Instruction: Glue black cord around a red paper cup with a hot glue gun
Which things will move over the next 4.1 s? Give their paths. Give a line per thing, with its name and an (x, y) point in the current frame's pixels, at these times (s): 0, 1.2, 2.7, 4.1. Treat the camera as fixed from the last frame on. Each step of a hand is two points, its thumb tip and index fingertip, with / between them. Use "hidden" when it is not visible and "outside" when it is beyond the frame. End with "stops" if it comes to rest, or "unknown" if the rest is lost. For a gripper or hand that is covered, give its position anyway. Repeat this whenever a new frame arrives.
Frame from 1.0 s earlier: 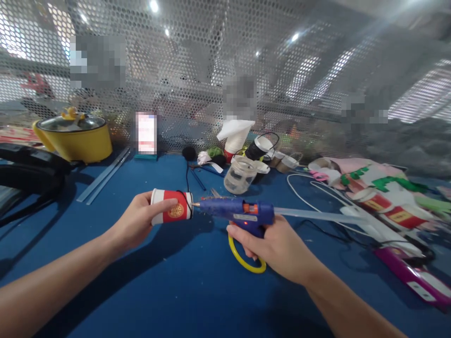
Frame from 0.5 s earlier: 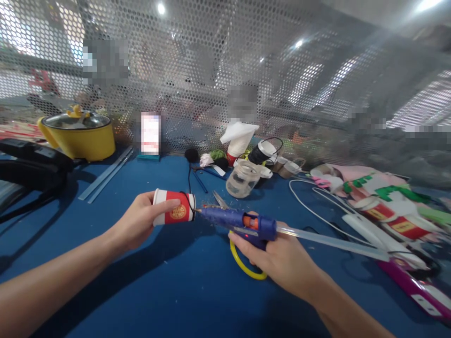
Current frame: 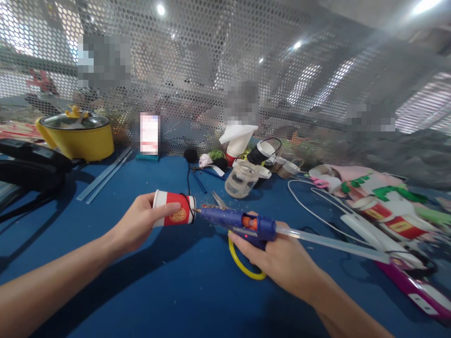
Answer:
red and white paper cup: (173, 208) (172, 220) stops
blue hot glue gun: (243, 223) (227, 228) (229, 220) (228, 227)
black cord: (190, 194) (191, 210) stops
left hand: (184, 204)/(182, 203) (184, 215)/(182, 216) stops
right hand: (232, 232)/(234, 238) (224, 239)/(229, 253) (225, 234)/(233, 245) (225, 239)/(230, 246)

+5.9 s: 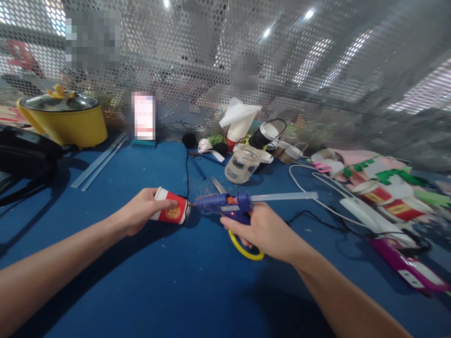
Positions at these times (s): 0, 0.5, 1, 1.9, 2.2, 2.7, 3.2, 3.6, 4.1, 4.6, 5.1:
blue hot glue gun: (227, 205) (225, 200) (246, 167) (258, 150) stops
black cord: (188, 197) (188, 196) (187, 196) (187, 195) (189, 191) (198, 194) stops
right hand: (223, 219)/(233, 228) (220, 213)/(231, 227) (239, 179)/(243, 181) (222, 164)/(221, 184) (193, 174)/(184, 203) (194, 186)/(193, 188) (196, 181)/(196, 185) (197, 181)/(198, 186) (195, 183)/(196, 189) (193, 186)/(195, 193) (191, 186)/(195, 194)

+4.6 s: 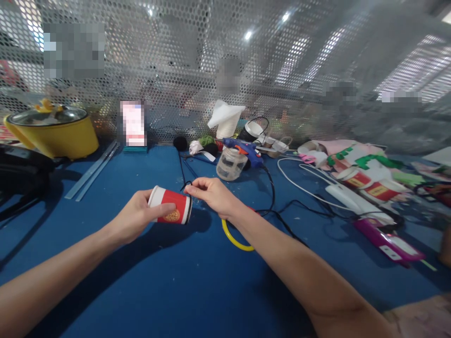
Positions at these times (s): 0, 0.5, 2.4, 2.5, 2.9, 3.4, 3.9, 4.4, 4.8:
red and white paper cup: (169, 206) (169, 205) (152, 179) (148, 183) (169, 193) (170, 205) (175, 212) (177, 213) (172, 210)
black cord: (190, 195) (189, 194) (172, 176) (171, 177) (192, 190) (189, 196) (184, 204) (176, 203) (172, 197)
left hand: (179, 205)/(176, 204) (178, 204)/(175, 201) (158, 171)/(154, 170) (157, 172)/(152, 172) (178, 195)/(175, 190) (180, 192)/(186, 197) (186, 204)/(184, 213) (187, 207)/(185, 214) (184, 205)/(181, 212)

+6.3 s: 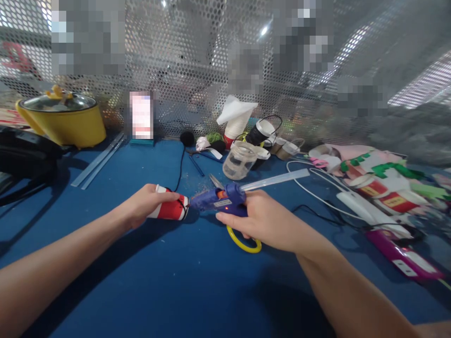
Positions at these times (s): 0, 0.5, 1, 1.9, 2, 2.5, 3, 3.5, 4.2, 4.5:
blue hot glue gun: (222, 198) (224, 195) (224, 207) (223, 209) (223, 207) (224, 201) (223, 199) (223, 206) (221, 195) (222, 196)
right hand: (220, 212)/(233, 224) (220, 210)/(230, 223) (221, 219)/(221, 223) (221, 220)/(221, 221) (220, 219)/(219, 219) (220, 214)/(226, 224) (220, 214)/(229, 226) (220, 217)/(229, 229) (219, 209)/(227, 221) (220, 209)/(233, 224)

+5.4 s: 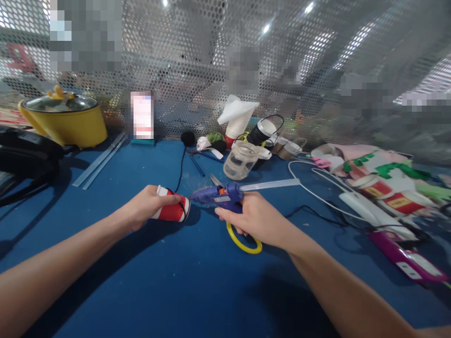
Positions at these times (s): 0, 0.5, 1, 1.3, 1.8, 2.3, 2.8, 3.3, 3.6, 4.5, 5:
red and white paper cup: (171, 206) (171, 206) (170, 206) (170, 206) (170, 206) (170, 206) (169, 206) (169, 205) (168, 205) (179, 208) (178, 209)
blue hot glue gun: (221, 195) (223, 198) (223, 205) (221, 211) (223, 207) (222, 196) (223, 189) (251, 142) (253, 147) stops
black cord: (177, 192) (177, 193) (177, 193) (176, 193) (176, 193) (177, 193) (176, 192) (176, 191) (174, 191) (196, 199) (202, 196)
left hand: (187, 197)/(180, 204) (187, 198)/(180, 205) (186, 197)/(180, 205) (185, 197)/(181, 205) (185, 197)/(180, 205) (186, 197)/(180, 204) (185, 197)/(178, 204) (183, 197)/(178, 204) (183, 196)/(178, 204) (192, 206)/(179, 216) (192, 202)/(189, 209)
right hand: (220, 209)/(233, 223) (221, 210)/(238, 226) (222, 216)/(233, 229) (222, 222)/(233, 234) (221, 221)/(230, 231) (221, 211)/(233, 225) (220, 205)/(227, 207) (248, 141)/(246, 150) (259, 137)/(258, 156) (193, 191)/(198, 194) (202, 180)/(199, 177)

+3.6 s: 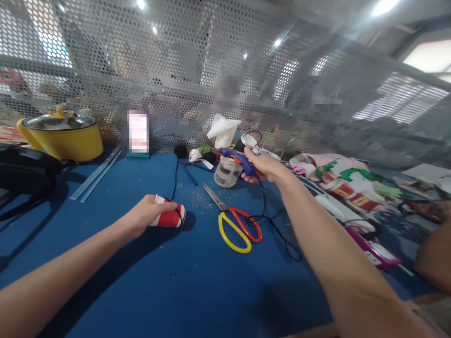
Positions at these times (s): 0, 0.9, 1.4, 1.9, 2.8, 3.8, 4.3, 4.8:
red and white paper cup: (167, 213) (178, 214) (177, 215) (179, 214) (179, 211) (177, 205) (184, 204) (192, 208)
black cord: (173, 200) (193, 205) (198, 202) (197, 201) (194, 200) (198, 196) (199, 196) (204, 196)
left hand: (181, 204)/(176, 212) (190, 212)/(179, 222) (190, 208)/(187, 215) (189, 209)/(186, 215) (191, 208)/(188, 212) (188, 200)/(187, 204) (192, 198)/(192, 203) (166, 190)/(161, 203)
right hand: (244, 151)/(244, 167) (190, 198)/(194, 201) (197, 189)/(195, 186) (196, 191)/(194, 189) (193, 196)/(191, 194) (200, 183)/(199, 192) (200, 191)/(203, 202) (212, 202)/(212, 213)

